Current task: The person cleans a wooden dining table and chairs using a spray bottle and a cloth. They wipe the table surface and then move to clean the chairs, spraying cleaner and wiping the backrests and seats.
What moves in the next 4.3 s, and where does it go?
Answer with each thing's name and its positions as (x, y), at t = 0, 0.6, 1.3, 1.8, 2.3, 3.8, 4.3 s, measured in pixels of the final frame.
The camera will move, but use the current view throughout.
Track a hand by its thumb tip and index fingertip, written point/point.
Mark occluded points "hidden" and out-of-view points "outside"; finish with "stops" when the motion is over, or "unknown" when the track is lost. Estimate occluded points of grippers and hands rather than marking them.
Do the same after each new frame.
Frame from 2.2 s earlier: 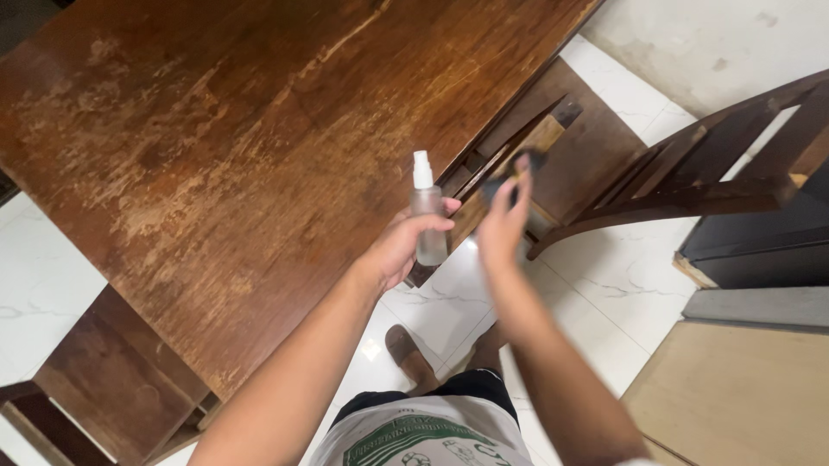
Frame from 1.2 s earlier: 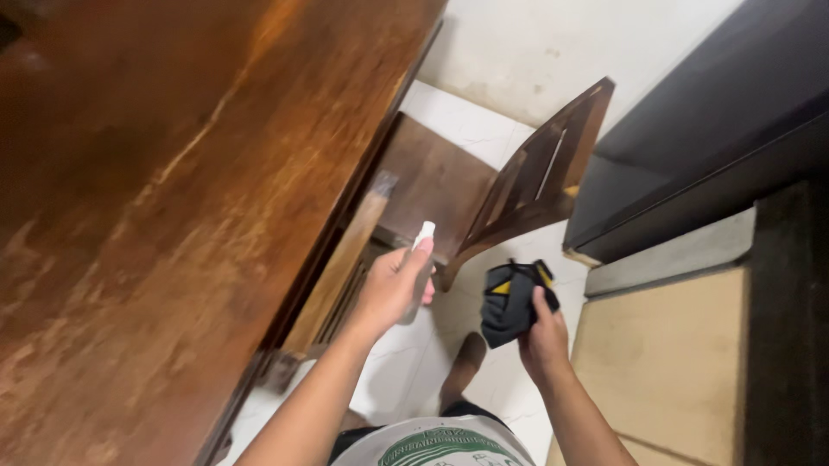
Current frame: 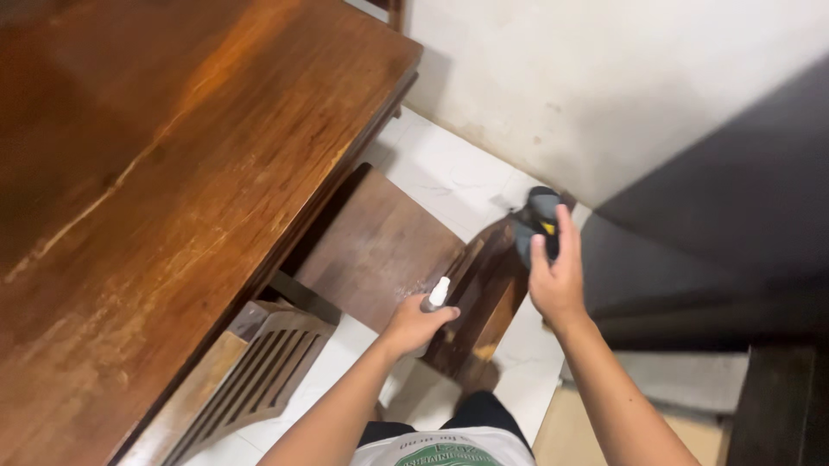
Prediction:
clear spray bottle with white nozzle: (431, 307) (409, 316) (403, 324) (344, 316) (288, 294) (284, 328) outside
dark gray and yellow cloth: (539, 227) (445, 273) (432, 298) (389, 286) (350, 252) (245, 249) (77, 439)
wooden chair with chipped top rail: (440, 278) (429, 286) (428, 286) (401, 277) (377, 255) (366, 243) (366, 243)
left hand: (454, 312)/(442, 316) (430, 308)/(421, 317) (417, 315)/(406, 324) (354, 303)/(347, 313) (305, 276)/(312, 295) (277, 300)/(285, 313) outside
right hand: (540, 235)/(555, 209) (431, 264)/(446, 267) (429, 294)/(438, 287) (384, 277)/(402, 267) (347, 250)/(362, 244) (223, 240)/(245, 236) (59, 453)/(54, 431)

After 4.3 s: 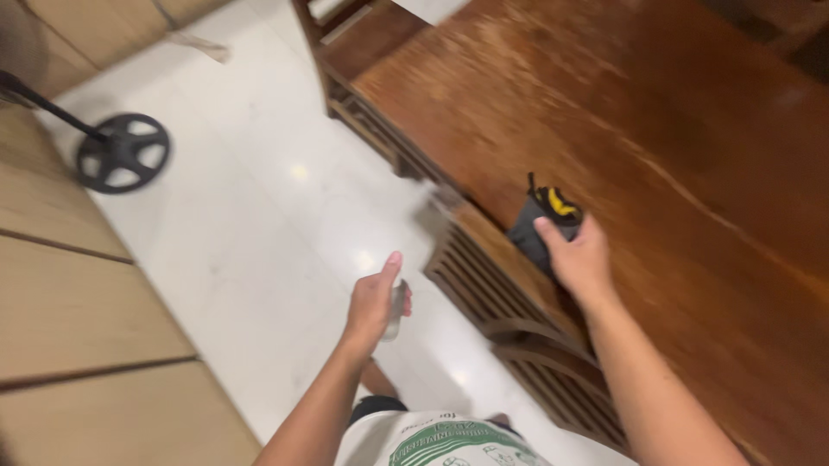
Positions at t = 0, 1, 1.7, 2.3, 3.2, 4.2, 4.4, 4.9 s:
clear spray bottle with white nozzle: (394, 308) outside outside outside outside outside outside outside
dark gray and yellow cloth: (544, 225) outside outside outside outside outside outside outside
left hand: (396, 254)/(409, 295) outside outside outside outside outside outside outside
right hand: (541, 218)/(553, 210) outside outside outside outside outside outside outside

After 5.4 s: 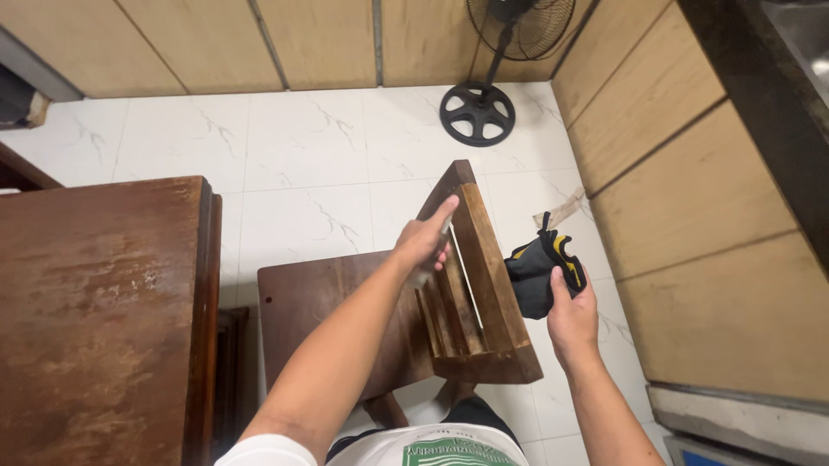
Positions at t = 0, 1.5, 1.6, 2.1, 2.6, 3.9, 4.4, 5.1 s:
clear spray bottle with white nozzle: (431, 258) (472, 369) (459, 350) (409, 322) (402, 323) (425, 367) (465, 423) (440, 423)
dark gray and yellow cloth: (541, 273) (527, 342) (512, 342) (461, 180) (479, 226) (508, 358) outside outside
left hand: (455, 203)/(447, 244) (507, 331)/(485, 369) (482, 314)/(467, 358) (417, 271)/(424, 313) (409, 268)/(419, 311) (437, 316)/(437, 361) (481, 374)/(478, 411) (459, 372)/(453, 406)
right hand: (557, 268)/(551, 255) (525, 378)/(532, 347) (507, 391)/(501, 345) (461, 211)/(445, 183) (477, 289)/(467, 268) (508, 421)/(478, 388) outside outside

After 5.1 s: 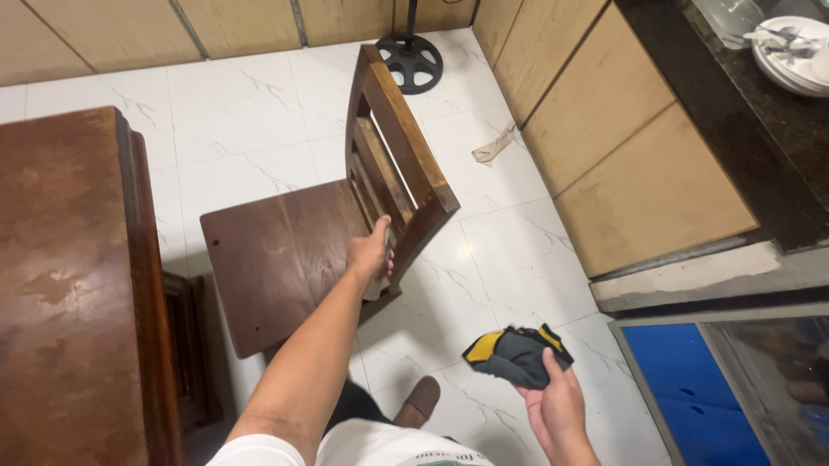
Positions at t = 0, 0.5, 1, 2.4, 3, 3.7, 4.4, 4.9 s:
clear spray bottle with white nozzle: (380, 267) (340, 189) (326, 142) (325, 214) (349, 252) (318, 134) (309, 138) (293, 168)
dark gray and yellow cloth: (518, 355) (456, 251) (397, 202) (396, 194) (390, 223) (412, 93) (360, 40) (355, 117)
left hand: (388, 217)/(390, 252) (347, 150)/(347, 186) (336, 108)/(333, 144) (345, 175)/(340, 210) (359, 209)/(362, 243) (320, 87)/(331, 118) (309, 98)/(320, 126) (283, 128)/(301, 154)
right hand: (550, 350)/(530, 338) (469, 259)/(475, 245) (370, 234)/(371, 193) (379, 238)/(384, 223) (385, 261)/(386, 252) (439, 69)/(438, 80) (342, 59)/(336, 51) (338, 144)/(332, 133)

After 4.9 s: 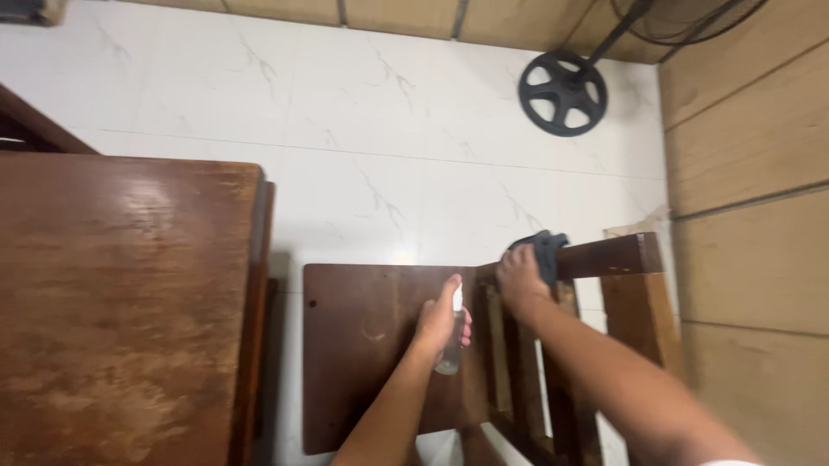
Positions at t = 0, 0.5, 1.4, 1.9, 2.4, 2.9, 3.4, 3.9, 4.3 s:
clear spray bottle with white nozzle: (452, 334) (440, 314) (446, 342) (476, 399) outside outside (489, 448) (478, 378) (453, 345)
dark gray and yellow cloth: (538, 254) (553, 245) (553, 247) (569, 410) outside outside outside (514, 458) (514, 354)
left hand: (455, 270)/(465, 312) (452, 259)/(459, 298) (465, 288)/(464, 331) (509, 349)/(495, 385) (533, 441)/outside (528, 446)/outside (518, 407)/(503, 439) (509, 338)/(492, 370) (475, 302)/(469, 334)
right hand: (504, 282)/(497, 257) (520, 260)/(529, 237) (526, 288)/(527, 255) (545, 435)/(544, 396) outside outside outside outside/(511, 453) (494, 343)/(526, 327)

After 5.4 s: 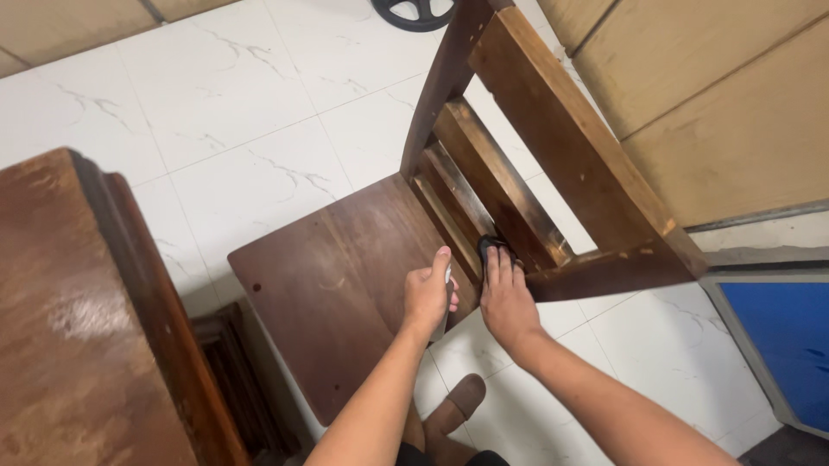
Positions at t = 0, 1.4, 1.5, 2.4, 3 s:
clear spray bottle with white nozzle: (443, 304) (373, 206) (369, 194) (325, 215) (391, 277)
dark gray and yellow cloth: (494, 256) (462, 154) (451, 100) (405, 164) (461, 260)
left hand: (445, 248)/(453, 287) (369, 139)/(384, 181) (365, 132)/(378, 174) (322, 167)/(335, 202) (392, 226)/(402, 263)
right hand: (492, 295)/(494, 264) (497, 177)/(470, 122) (485, 129)/(455, 67) (392, 187)/(386, 176) (462, 278)/(450, 253)

